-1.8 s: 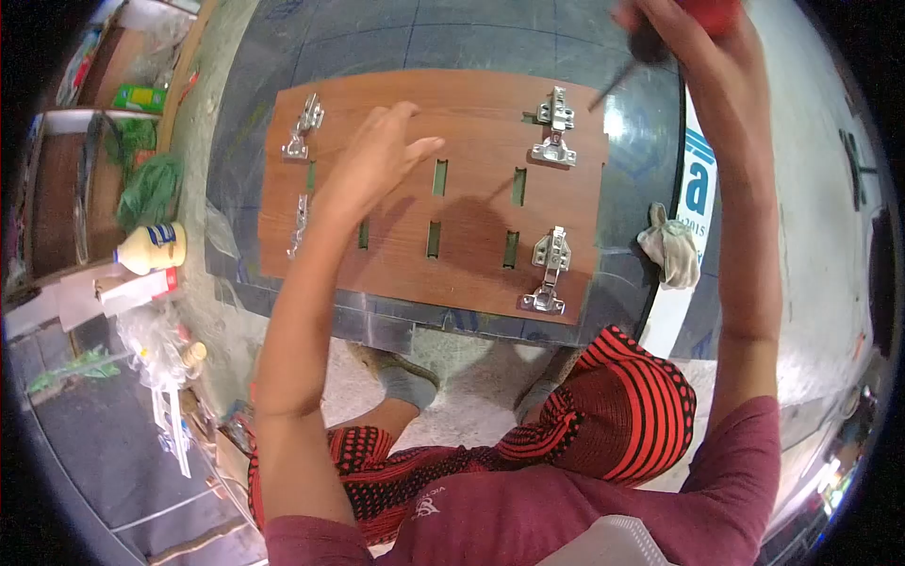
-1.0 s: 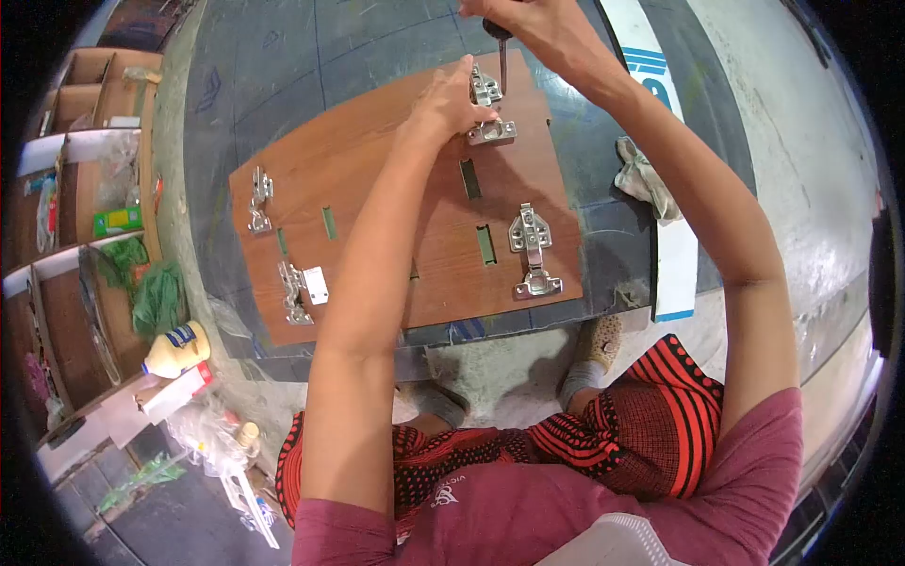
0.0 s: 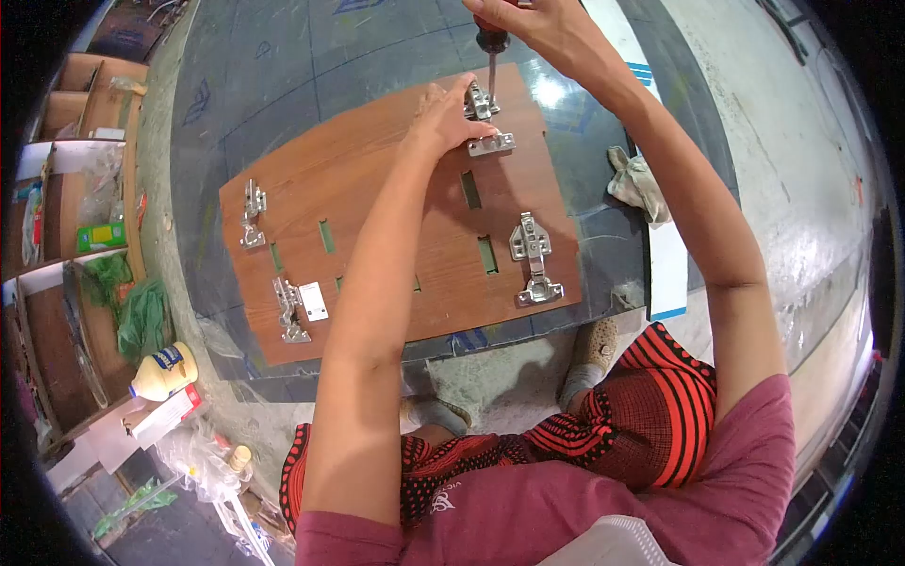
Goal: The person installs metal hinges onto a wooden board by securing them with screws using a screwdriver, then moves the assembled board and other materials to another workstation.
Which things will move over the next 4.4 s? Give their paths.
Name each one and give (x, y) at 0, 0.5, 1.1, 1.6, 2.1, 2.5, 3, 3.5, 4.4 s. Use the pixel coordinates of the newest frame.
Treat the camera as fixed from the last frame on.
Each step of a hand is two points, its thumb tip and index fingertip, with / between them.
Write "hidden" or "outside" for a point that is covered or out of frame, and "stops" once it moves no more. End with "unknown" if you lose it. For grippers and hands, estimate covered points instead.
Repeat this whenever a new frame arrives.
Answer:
red and black screwdriver: (492, 40) (495, 41) (503, 47) (488, 61) (487, 50) (489, 56) (483, 48) (473, 66) (468, 71)
left hand: (495, 135)/(475, 74) (489, 134)/(467, 74) (492, 133)/(465, 74) (492, 135)/(467, 76) (493, 135)/(469, 75) (492, 136)/(468, 76) (492, 136)/(467, 75) (494, 136)/(461, 86) (492, 138)/(466, 77)
right hand: outside outside outside (486, 31)/(499, 12) (481, 28)/(488, 1) (486, 48)/(494, 23) (485, 31)/(498, 12) (472, 56)/(488, 35) (475, 39)/(465, 14)

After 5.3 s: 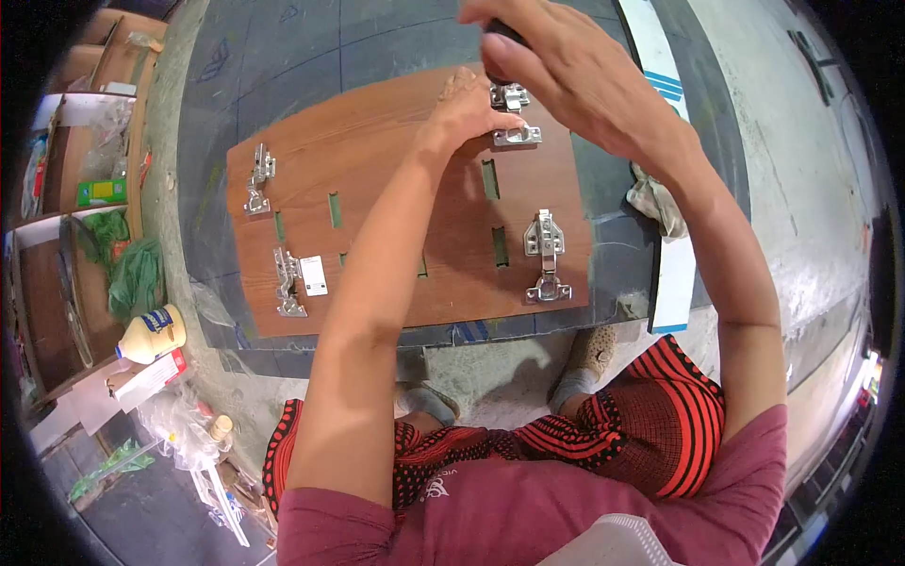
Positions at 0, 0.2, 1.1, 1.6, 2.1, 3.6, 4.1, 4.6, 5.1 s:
red and black screwdriver: (499, 68) (517, 46) (524, 55) (525, 38) (570, 55) (557, 53) (561, 39) (563, 50) (550, 49)
left hand: (519, 126)/(507, 67) (519, 127)/(498, 67) (516, 126)/(496, 66) (521, 134)/(512, 91) (521, 128)/(497, 65) (520, 129)/(501, 64) (521, 128)/(501, 64) (519, 127)/(500, 66) (531, 124)/(509, 72)
right hand: (509, 34)/(491, 3) (518, 1)/outside (536, 30)/outside (500, 42)/(514, 18) (560, 24)/(578, 15) (558, 36)/(571, 9) (549, 34)/(563, 7) (568, 43)/(561, 3) (553, 57)/(547, 18)

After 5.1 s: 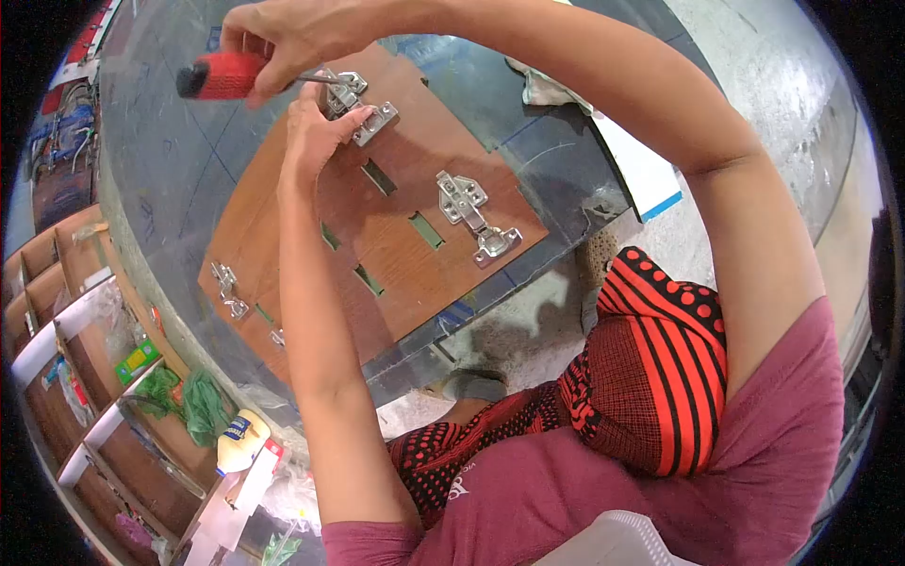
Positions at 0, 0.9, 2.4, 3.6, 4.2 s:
red and black screwdriver: (266, 75) (237, 85) (258, 92) (238, 96) (237, 111)
right hand: (264, 86)/(247, 51) (217, 81)/(226, 32) (217, 99)/(230, 45) (217, 132)/(215, 82) (208, 127)/(209, 75)

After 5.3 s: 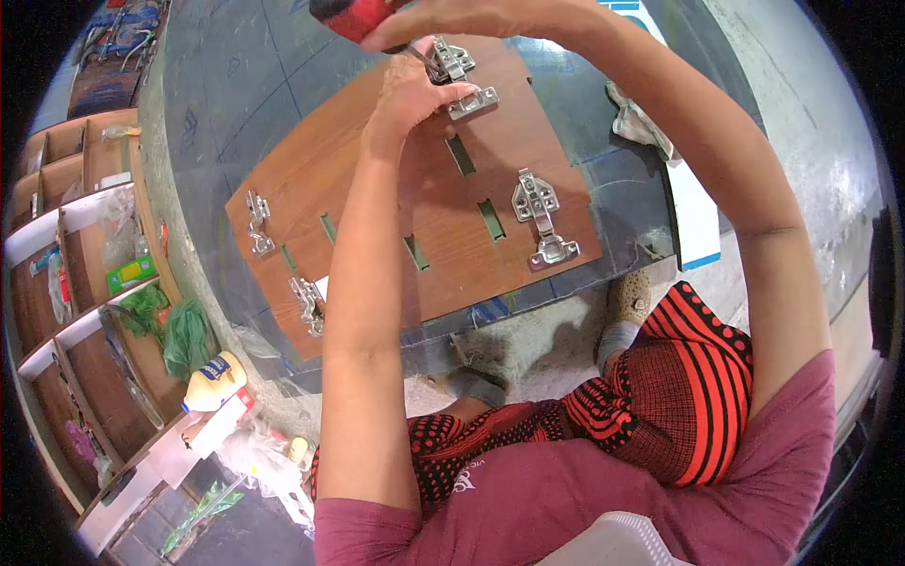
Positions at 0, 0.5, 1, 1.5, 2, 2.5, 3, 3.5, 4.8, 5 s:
red and black screwdriver: (389, 40) (415, 10) (504, 83) (603, 203) (558, 215) (560, 200) (568, 191) (597, 196) (521, 211) (510, 217)
left hand: (468, 86)/(434, 42) (468, 90)/(432, 43) (460, 92)/(424, 32) (528, 265)/(539, 217) (529, 278)/(543, 224) (532, 266)/(539, 218) (527, 258)/(537, 218) (520, 253)/(533, 219) (528, 265)/(538, 229) (528, 271)/(538, 235)
right hand: (363, 50)/(375, 5) outside outside (664, 228)/(653, 152) (585, 242)/(597, 167) (596, 238)/(591, 110) (610, 217)/(602, 92) (637, 246)/(623, 99) (557, 251)/(558, 129) (537, 259)/(540, 148)

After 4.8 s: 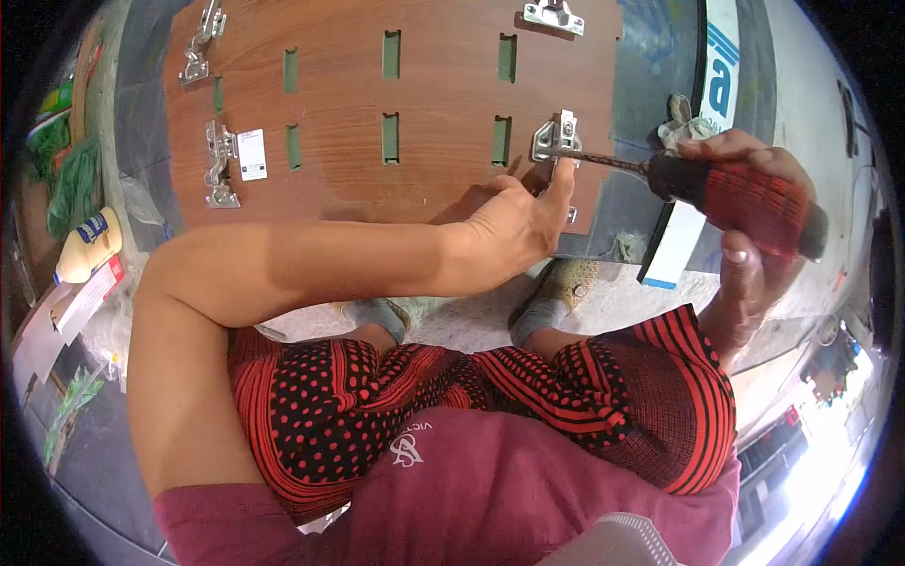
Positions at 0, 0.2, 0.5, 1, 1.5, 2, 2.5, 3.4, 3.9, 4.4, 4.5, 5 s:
red and black screwdriver: (676, 177) (648, 171) (642, 177) (651, 180) (651, 175) (626, 200) (618, 208) (641, 192) (654, 188) (721, 181) (717, 177) (702, 174)
left hand: (531, 211)/(562, 179) (524, 217)/(553, 185) (531, 215)/(550, 187) (529, 216)/(555, 183) (530, 219)/(549, 184) (524, 217)/(538, 193) (534, 226)/(547, 198) (540, 220)/(557, 188) (533, 223)/(553, 192) (526, 214)/(559, 180) stops
right hand: (726, 255)/(757, 142) (675, 240)/(724, 136) (712, 261)/(744, 122) (689, 314)/(744, 150) (752, 311)/(794, 111) (744, 326)/(728, 189) (708, 359)/(717, 209) (702, 325)/(716, 190) (648, 278)/(704, 157) (769, 201)/(784, 160) (763, 193)/(781, 152) (746, 226)/(760, 132)

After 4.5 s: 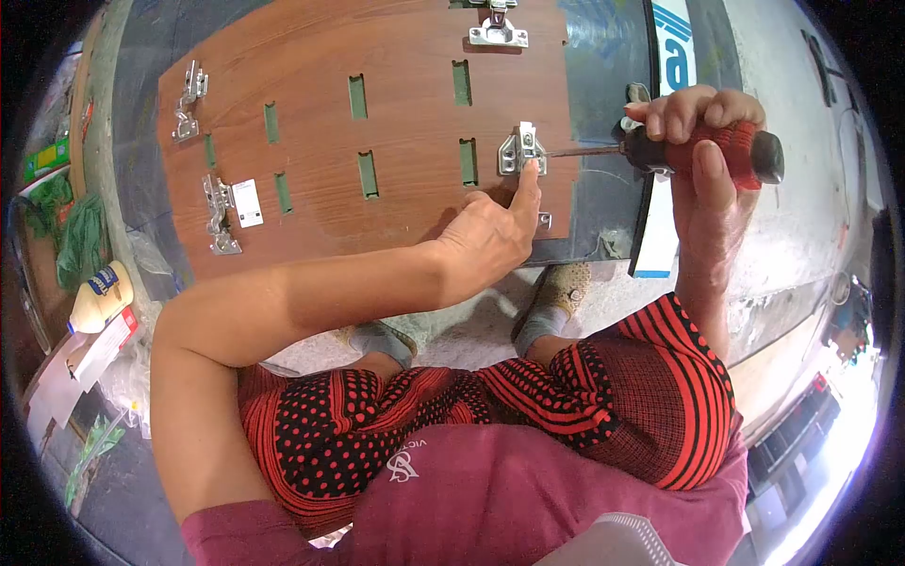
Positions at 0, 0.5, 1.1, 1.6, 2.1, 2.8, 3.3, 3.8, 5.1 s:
red and black screwdriver: (648, 149) (632, 150) (648, 144) (661, 158) (637, 169) (653, 135) (618, 151) (617, 162) (640, 148)
left hand: (502, 224)/(532, 187) (504, 224)/(530, 186) (505, 225)/(533, 186) (506, 221)/(535, 185) (503, 224)/(534, 186) (507, 227)/(530, 186) (502, 218)/(526, 180) (509, 207)/(527, 174) (511, 214)/(533, 181)
right hand: (697, 150)/(712, 105) (687, 188)/(685, 92) (667, 168)/(686, 99) (688, 201)/(707, 114) (648, 233)/(668, 141) (678, 168)/(678, 97) (675, 202)/(656, 103) (633, 258)/(643, 144) (662, 189)/(681, 105)

